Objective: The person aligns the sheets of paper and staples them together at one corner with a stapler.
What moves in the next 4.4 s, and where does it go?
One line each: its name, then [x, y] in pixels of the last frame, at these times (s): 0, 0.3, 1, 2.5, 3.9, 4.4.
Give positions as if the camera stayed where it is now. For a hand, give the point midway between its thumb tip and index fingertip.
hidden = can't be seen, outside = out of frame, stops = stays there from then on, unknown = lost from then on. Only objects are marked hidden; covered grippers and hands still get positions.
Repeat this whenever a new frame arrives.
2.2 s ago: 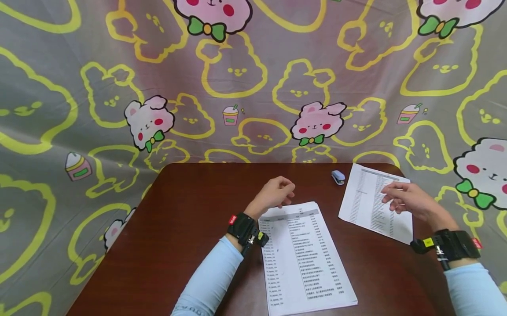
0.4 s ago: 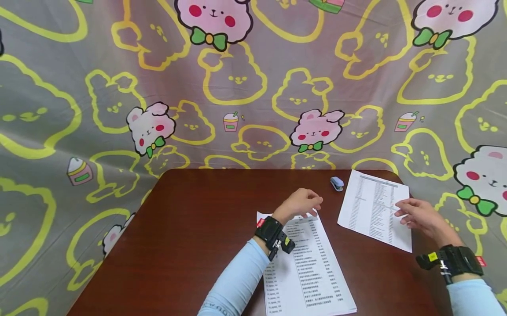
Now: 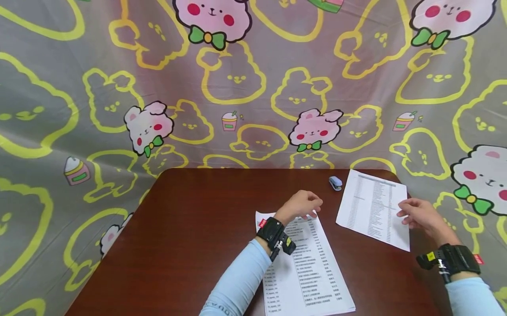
left hand: [308, 200] [310, 204] [316, 207] [319, 218] stops
right hand: [382, 202] [387, 205] [389, 211] unknown

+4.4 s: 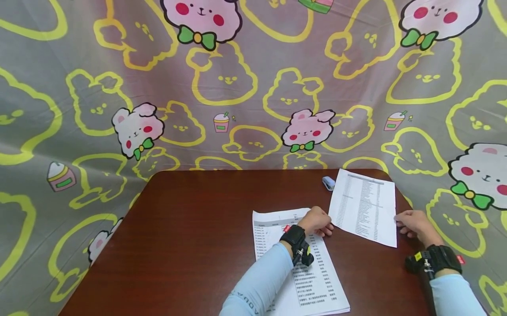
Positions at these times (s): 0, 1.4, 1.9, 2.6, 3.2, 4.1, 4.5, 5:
printed paper sheet: [364, 207] [374, 199] [373, 192] [368, 190] [352, 192] [330, 195] [327, 196] [322, 196]
left hand: [316, 219] [323, 214] [322, 213] [318, 214] [304, 204] [286, 203] [282, 203] [277, 205]
right hand: [381, 218] [392, 210] [389, 205] [383, 203] [368, 202] [346, 199] [343, 199] [338, 200]

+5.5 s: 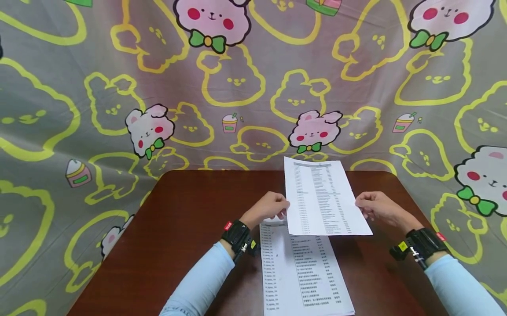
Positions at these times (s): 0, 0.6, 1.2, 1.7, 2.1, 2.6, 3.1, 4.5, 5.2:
printed paper sheet: [322, 197] [312, 196] [306, 199] [304, 200] [301, 206] [300, 216] [298, 226] [298, 237] [299, 248]
left hand: [276, 205] [267, 206] [259, 208] [257, 211] [256, 221] [254, 228] [253, 239] [251, 250] [250, 259]
right hand: [339, 202] [331, 200] [327, 202] [324, 203] [323, 207] [322, 215] [320, 223] [319, 236] [319, 246]

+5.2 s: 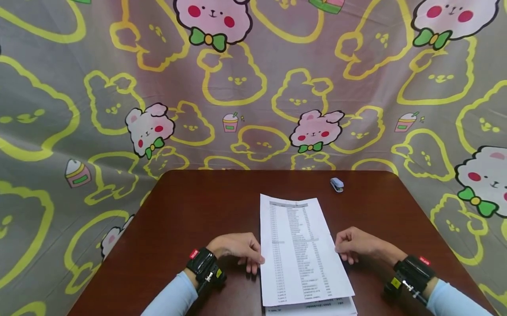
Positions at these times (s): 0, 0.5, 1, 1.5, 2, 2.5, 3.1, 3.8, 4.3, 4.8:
printed paper sheet: [301, 248] [302, 254] [304, 256] [303, 258] stops
left hand: [251, 261] [252, 265] [255, 267] [254, 270] [253, 271] [253, 272] [251, 269] [244, 235] [244, 216] [249, 212]
right hand: [321, 247] [322, 252] [323, 255] [322, 257] [322, 259] [322, 259] [325, 258] [322, 235] [320, 223] [315, 215]

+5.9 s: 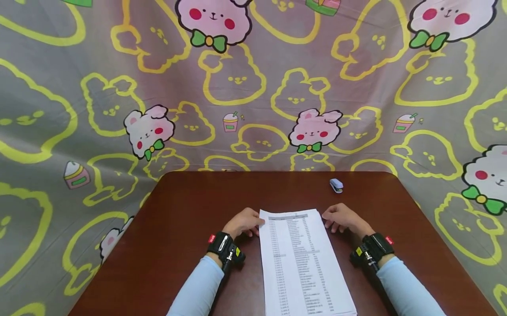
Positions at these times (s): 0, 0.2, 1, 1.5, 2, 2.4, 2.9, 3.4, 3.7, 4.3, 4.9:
stack of printed papers: [303, 262] [303, 260] [300, 256] [299, 254] [298, 242] [296, 226] [296, 212] [298, 202] stops
left hand: [254, 221] [253, 219] [254, 212] [253, 209] [252, 197] [251, 185] [250, 177] stops
right hand: [309, 215] [309, 215] [309, 216] [310, 212] [313, 199] [317, 188] [320, 179] [325, 176] [325, 177] [320, 182] [319, 179]

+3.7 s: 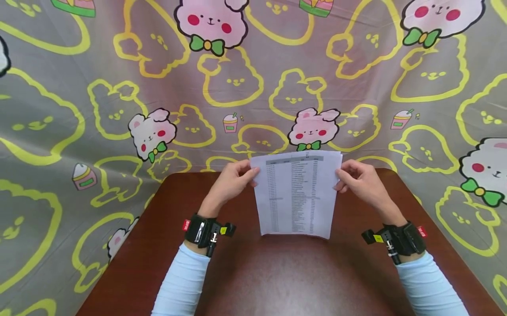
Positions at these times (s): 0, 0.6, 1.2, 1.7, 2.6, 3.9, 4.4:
stack of printed papers: [295, 195] [294, 194] [294, 195] [293, 197] [291, 198] [295, 213] [296, 230]
left hand: [247, 174] [248, 175] [248, 172] [246, 177] [244, 178] [246, 179] [250, 194]
right hand: [322, 174] [317, 178] [316, 176] [316, 180] [315, 179] [315, 177] [310, 191]

